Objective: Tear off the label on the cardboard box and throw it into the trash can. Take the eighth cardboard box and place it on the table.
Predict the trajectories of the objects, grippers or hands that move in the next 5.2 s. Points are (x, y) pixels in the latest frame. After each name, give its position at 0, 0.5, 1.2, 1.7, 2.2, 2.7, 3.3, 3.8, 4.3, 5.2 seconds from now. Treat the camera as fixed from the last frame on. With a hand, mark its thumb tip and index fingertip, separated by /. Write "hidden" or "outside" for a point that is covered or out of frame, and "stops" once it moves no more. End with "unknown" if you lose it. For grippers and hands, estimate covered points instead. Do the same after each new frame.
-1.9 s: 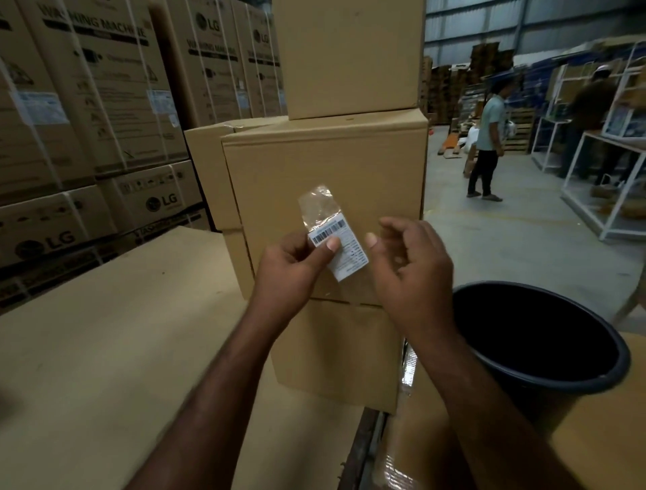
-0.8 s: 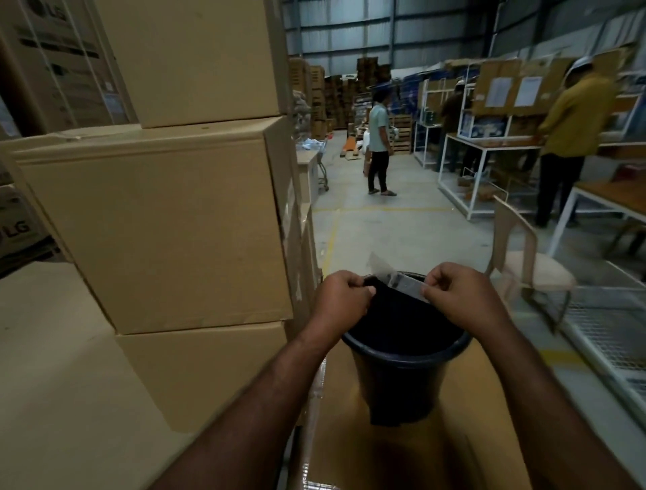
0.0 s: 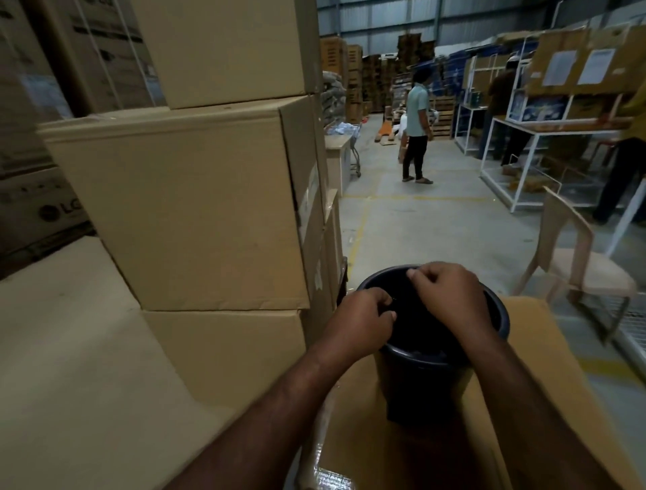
left hand: (394, 309)/(392, 300) (305, 277)/(309, 283) unknown
right hand: (412, 269)/(415, 285) (354, 197)/(335, 218) unknown

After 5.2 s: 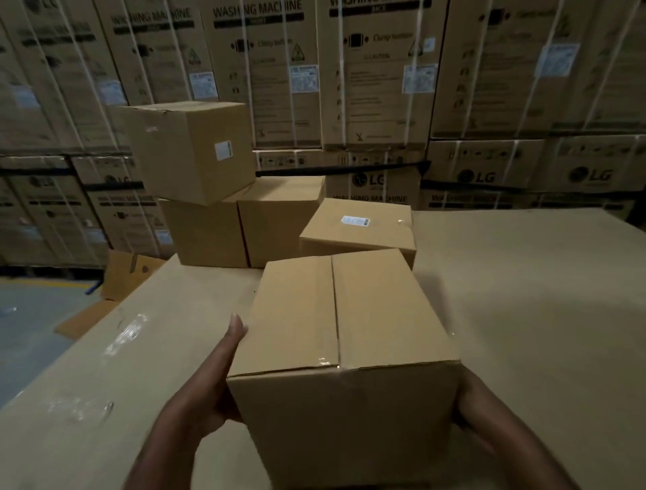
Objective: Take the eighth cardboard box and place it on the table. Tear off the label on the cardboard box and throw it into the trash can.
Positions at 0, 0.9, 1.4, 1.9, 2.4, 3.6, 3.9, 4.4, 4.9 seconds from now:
plain brown cardboard box: (343, 364) (412, 407) (376, 388) (334, 357) (339, 348) (340, 357) (338, 357) (338, 356) (338, 352)
white barcode label with clear tape: hidden hidden hidden (409, 334) (343, 321) stops
left hand: (242, 313)/(274, 338) (295, 343)/(320, 349) (276, 307)/(301, 318) (290, 298)/(259, 277) (274, 301)/(267, 264) (354, 252)/(348, 251) (352, 267)/(351, 247) (350, 257)/(348, 256) (352, 281)/(349, 266)
right hand: (433, 362)/(412, 374) (498, 361)/(469, 388) (514, 345)/(460, 363) (383, 364)/(454, 308) (409, 320)/(432, 294) (364, 271)/(366, 261) (366, 264)/(364, 259) (359, 273)/(368, 257) (364, 267)/(368, 268)

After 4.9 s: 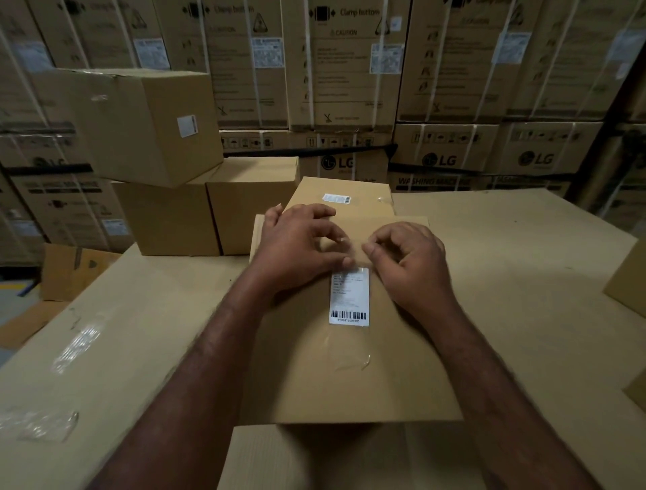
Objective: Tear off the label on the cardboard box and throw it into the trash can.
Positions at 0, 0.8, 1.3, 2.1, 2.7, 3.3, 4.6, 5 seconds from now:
plain brown cardboard box: (348, 331) (340, 325) (337, 330) (334, 340) (334, 340) (334, 340) (334, 340) (349, 328)
white barcode label with clear tape: (349, 296) (349, 290) (348, 291) (339, 230) (325, 200) (322, 193) (326, 192) (250, 259)
left hand: (355, 258)/(350, 243) (349, 249)/(345, 246) (346, 254)/(342, 251) (328, 188)/(322, 206) (306, 170)/(293, 178) (287, 164)/(273, 165) (289, 173)/(287, 172) (214, 236)/(223, 245)
right hand: (367, 243)/(369, 245) (358, 305)/(380, 255) (355, 331)/(371, 288) (383, 312)/(399, 274) (338, 266)/(369, 270) (320, 269)/(349, 271) (273, 403)/(272, 349) (343, 330)/(381, 290)

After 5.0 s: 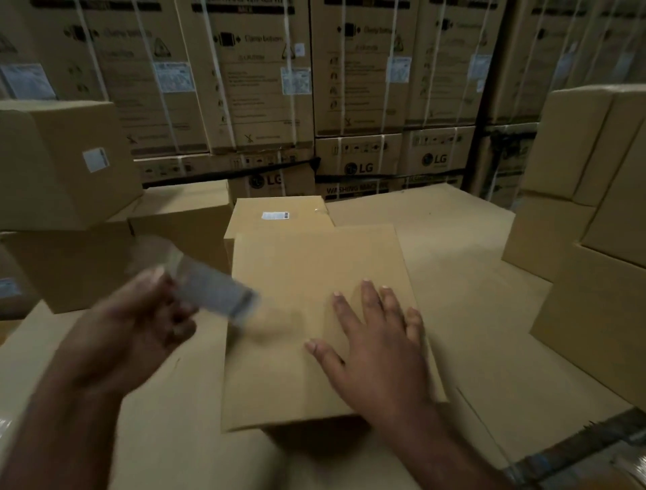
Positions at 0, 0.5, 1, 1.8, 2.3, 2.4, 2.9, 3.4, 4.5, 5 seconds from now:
plain brown cardboard box: (323, 328) (329, 311) (452, 241) (486, 245) (516, 234) (520, 232) (514, 243) (512, 258) stops
white barcode label with clear tape: (210, 288) (262, 328) (392, 266) (433, 258) (473, 256) (481, 255) (488, 262) (520, 283) outside outside
left hand: (168, 272)/(180, 278) (234, 292)/(250, 295) (367, 241)/(374, 242) (425, 245)/(432, 243) (468, 246)/(478, 244) (483, 244)/(485, 246) (490, 254)/(498, 255) (525, 260)/(523, 264) outside outside
right hand: (312, 336)/(337, 292) (362, 326)/(431, 290) (496, 282)/(548, 261) (476, 313)/(496, 320) (491, 303)/(499, 311) (501, 300)/(498, 310) (513, 302)/(501, 303) (517, 290)/(521, 296) outside outside

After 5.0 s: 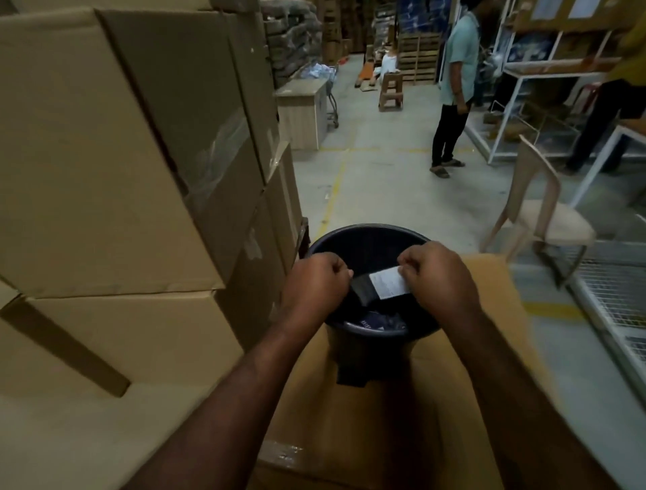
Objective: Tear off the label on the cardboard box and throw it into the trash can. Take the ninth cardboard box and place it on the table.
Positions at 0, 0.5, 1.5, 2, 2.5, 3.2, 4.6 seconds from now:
left hand: (349, 268)/(345, 278) (365, 281)/(359, 288) (7, 446)/(26, 428) unknown
right hand: (407, 266)/(399, 263) (376, 285)/(372, 289) outside unknown

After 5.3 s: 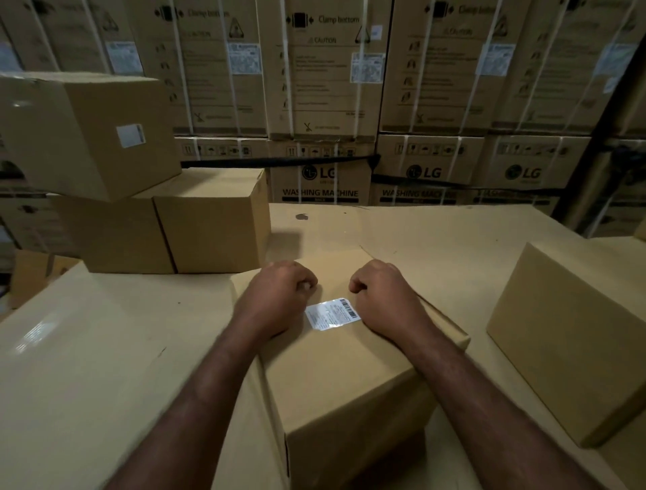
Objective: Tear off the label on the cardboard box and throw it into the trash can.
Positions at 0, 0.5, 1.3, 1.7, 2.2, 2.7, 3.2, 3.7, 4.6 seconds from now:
plain brown cardboard box: (348, 364) (352, 366) (348, 363) (342, 367) (332, 370) (333, 363) stops
small white barcode label: (332, 313) (332, 313) (332, 313) (330, 313) (337, 309) (310, 236) (296, 229) (290, 227) (293, 232)
left hand: (303, 283)/(315, 285) (300, 281)/(313, 280) (305, 283)/(317, 283) (320, 288)/(326, 288) (327, 303)/(328, 302) (299, 245)/(300, 251) (284, 226)/(287, 242) (283, 224)/(285, 237) (285, 230)/(284, 243)
right hand: (370, 292)/(351, 293) (374, 290)/(354, 296) (358, 297)/(358, 304) (354, 301)/(354, 304) (362, 288)/(361, 284) (331, 300)/(342, 296) (285, 296)/(316, 286) (277, 290)/(296, 269) (334, 333)/(346, 302)

